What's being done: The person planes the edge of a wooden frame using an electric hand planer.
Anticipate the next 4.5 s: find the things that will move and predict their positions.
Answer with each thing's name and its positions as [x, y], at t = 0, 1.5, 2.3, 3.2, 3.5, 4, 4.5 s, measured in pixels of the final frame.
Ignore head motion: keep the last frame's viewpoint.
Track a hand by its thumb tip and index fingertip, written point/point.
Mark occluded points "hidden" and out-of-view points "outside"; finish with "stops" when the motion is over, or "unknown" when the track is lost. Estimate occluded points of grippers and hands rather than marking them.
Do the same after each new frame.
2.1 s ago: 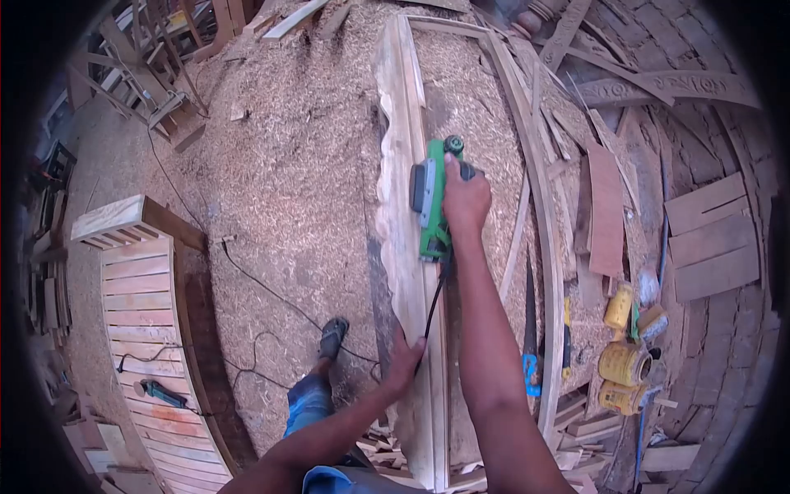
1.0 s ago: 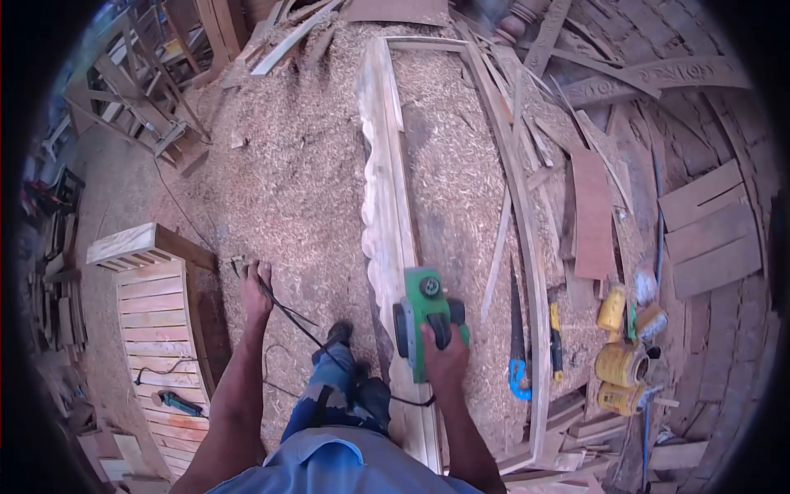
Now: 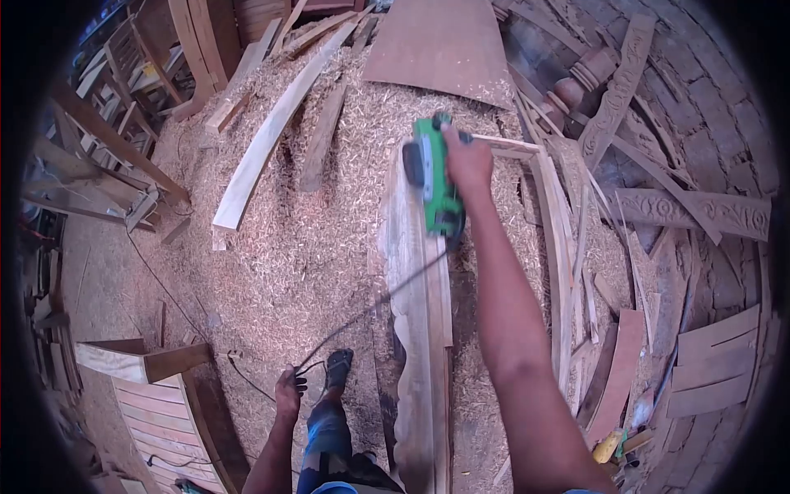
green electric hand planer: [436, 175] [457, 386] [435, 228] [456, 488] [452, 355] [428, 157] [458, 461]
black power cord: [364, 312] [372, 454] [357, 338] [369, 481] [362, 426] [368, 300] [356, 454]
left hand: [288, 366]/[299, 370] [293, 419]/[298, 429] [288, 402]/[299, 402] [316, 448]/[317, 447] [278, 419]/[285, 421] [309, 381]/[315, 380] [275, 449]/[278, 451]
right hand: [443, 130]/[451, 158] [459, 385]/[467, 381] [440, 174]/[449, 205] outside [461, 343]/[465, 341] [430, 104]/[437, 135] [459, 464]/[467, 452]

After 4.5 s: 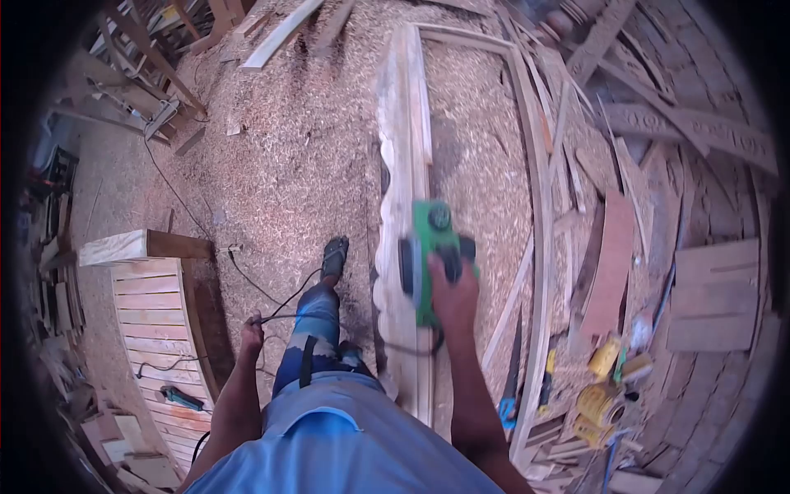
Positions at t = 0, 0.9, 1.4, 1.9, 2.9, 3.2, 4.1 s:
green electric hand planer: [434, 262] [430, 146] [412, 25] [421, 225] [429, 191] [416, 61] [435, 358]
black power cord: [339, 327] [357, 301] [361, 150] [326, 301] [346, 311] [357, 195] [330, 372]
left hand: [258, 313]/[262, 321] [275, 263]/[280, 278] [297, 211]/[303, 218] [258, 299]/[261, 305] [271, 292]/[273, 305] [284, 247]/[289, 259] [257, 327]/[259, 327]
right hand: [435, 258]/[445, 256] [433, 135]/[441, 143] outside/[419, 14] [420, 213]/[436, 210] [427, 181]/[442, 189] [419, 34]/[428, 52] [426, 360]/[445, 352]

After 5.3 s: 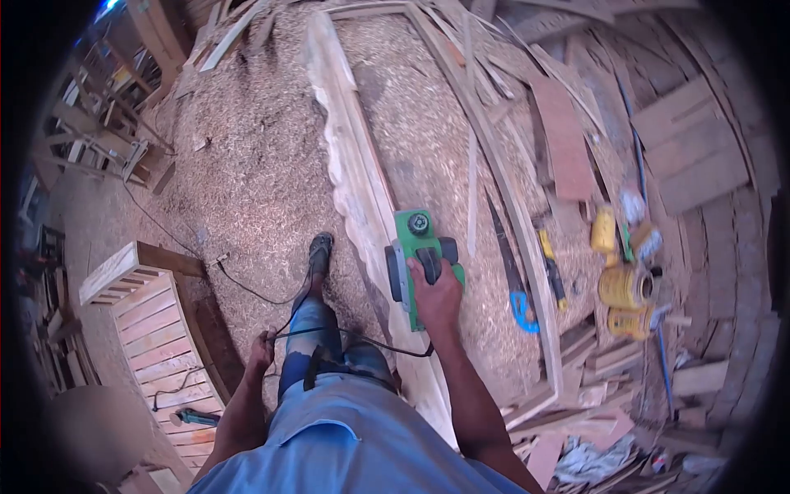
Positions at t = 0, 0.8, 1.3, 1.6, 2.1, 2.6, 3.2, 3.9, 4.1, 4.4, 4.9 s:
green electric hand planer: [421, 264] [333, 42] [321, 15] [334, 58] [450, 378] [475, 446] [451, 304] [470, 439] [482, 469] [475, 444] [450, 355]
black power cord: [346, 332] [306, 165] [303, 123] [319, 187] [322, 363] [373, 436] [298, 352] [357, 437] [379, 462] [382, 438] [373, 397]
left hand: [272, 329]/[276, 337] [251, 225]/[256, 241] [268, 188]/[271, 201] [261, 259]/[265, 276] [291, 353]/[288, 354] [335, 397]/[316, 392] [268, 351]/[268, 364] [302, 400]/[289, 399] [324, 423]/[310, 418] [316, 421]/[304, 421] [312, 412]/[306, 418]
right hand: [410, 263]/[430, 269] [334, 21]/[344, 34] outside/[325, 3] [329, 28]/[343, 37] [430, 395]/[451, 389] [462, 468]/[476, 463] [418, 298]/[432, 298] [456, 457]/[473, 449] [471, 485]/[484, 478] [467, 461]/[481, 456] [445, 364]/[456, 365]

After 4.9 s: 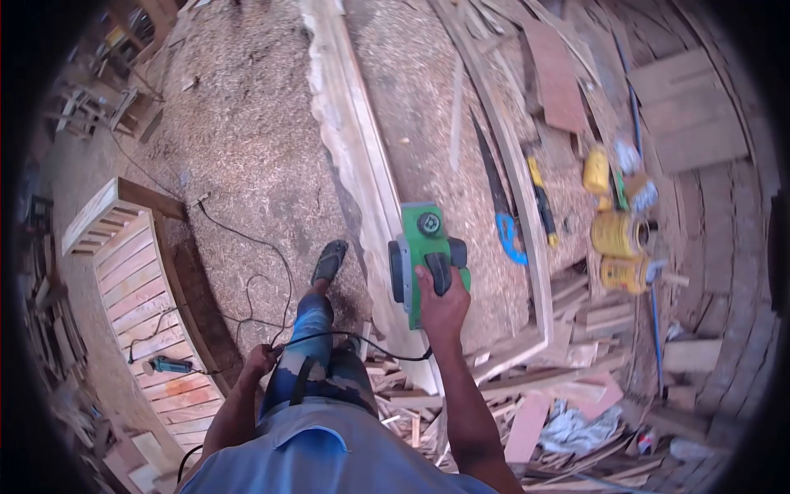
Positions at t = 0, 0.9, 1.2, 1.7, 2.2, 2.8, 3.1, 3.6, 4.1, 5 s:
green electric hand planer: [426, 262] [397, 208] [455, 392] [446, 339] [387, 141] [344, 39] [401, 214] [453, 395] [407, 225] [349, 53]
black power cord: [346, 333] [336, 259] [359, 410] [367, 362] [363, 334] [316, 187] [340, 275] [365, 395] [352, 336] [317, 201]
left hand: [279, 348]/[273, 356] [289, 330]/[288, 341] [304, 367]/[292, 368] [299, 362]/[290, 367] [288, 317]/[284, 331] [280, 286]/[286, 299] [288, 342]/[289, 351] [301, 370]/[294, 370] [291, 347]/[287, 350] [263, 282]/[266, 284]
right hand: [420, 270]/[433, 276] [392, 185]/[412, 190] [455, 416]/[464, 409] [440, 358]/[453, 360] [376, 126]/[400, 138] [334, 4]/[355, 20] [399, 191]/[416, 194] [449, 416]/[460, 414] [398, 221]/[417, 228] [349, 17]/[361, 41]

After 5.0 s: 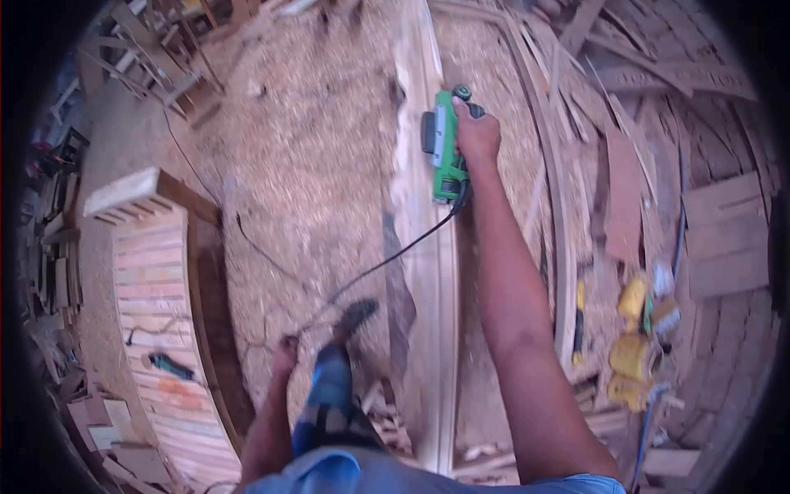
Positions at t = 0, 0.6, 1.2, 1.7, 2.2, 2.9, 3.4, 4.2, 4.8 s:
green electric hand planer: [448, 144] [459, 458] [469, 263] [455, 88] [477, 309] [458, 479] [497, 344] [461, 488] [477, 360]
black power cord: [367, 272] [375, 457] [376, 382] [398, 228] [366, 345] [351, 452] [309, 361] [364, 459] [368, 405]
left hand: [295, 338]/[296, 339] [322, 406]/[314, 401] [304, 363]/[297, 367] [326, 310]/[323, 323] [295, 371]/[288, 380] [316, 409]/[299, 405] [299, 362]/[294, 370] [318, 421]/[303, 414] [311, 394]/[301, 402]
right hand: [459, 102]/[464, 133] [452, 478]/[460, 474] [476, 251]/[482, 259] [464, 47]/[467, 72] [477, 302]/[488, 303] outside/[456, 493] [478, 339]/[484, 341] outside [471, 361]/[483, 366]

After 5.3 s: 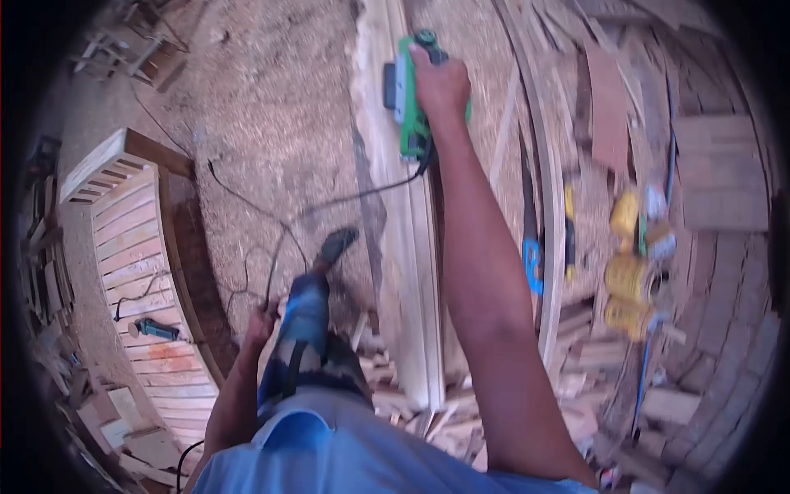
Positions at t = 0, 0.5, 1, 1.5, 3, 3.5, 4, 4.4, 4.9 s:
green electric hand planer: [417, 96] [445, 413] [451, 295] [407, 32] [429, 122] outside outside [438, 179] [440, 163]
black power cord: [321, 206] [343, 406] [348, 331] [339, 196] [317, 233] [340, 134] [327, 55] [325, 262] [341, 277]
left hand: [276, 300]/[278, 311] [289, 351]/[277, 352] [284, 347]/[279, 346] [277, 279]/[278, 293] [274, 241]/[268, 250] [266, 139]/[266, 154] [275, 113]/[272, 134] [272, 232]/[263, 242] [277, 224]/[266, 235]
right hand: [410, 48]/[432, 75] [440, 433]/[449, 429] [442, 299]/[456, 302] outside/[419, 19] [423, 121]/[450, 120] outside outside [428, 199]/[451, 195] [432, 186]/[449, 191]

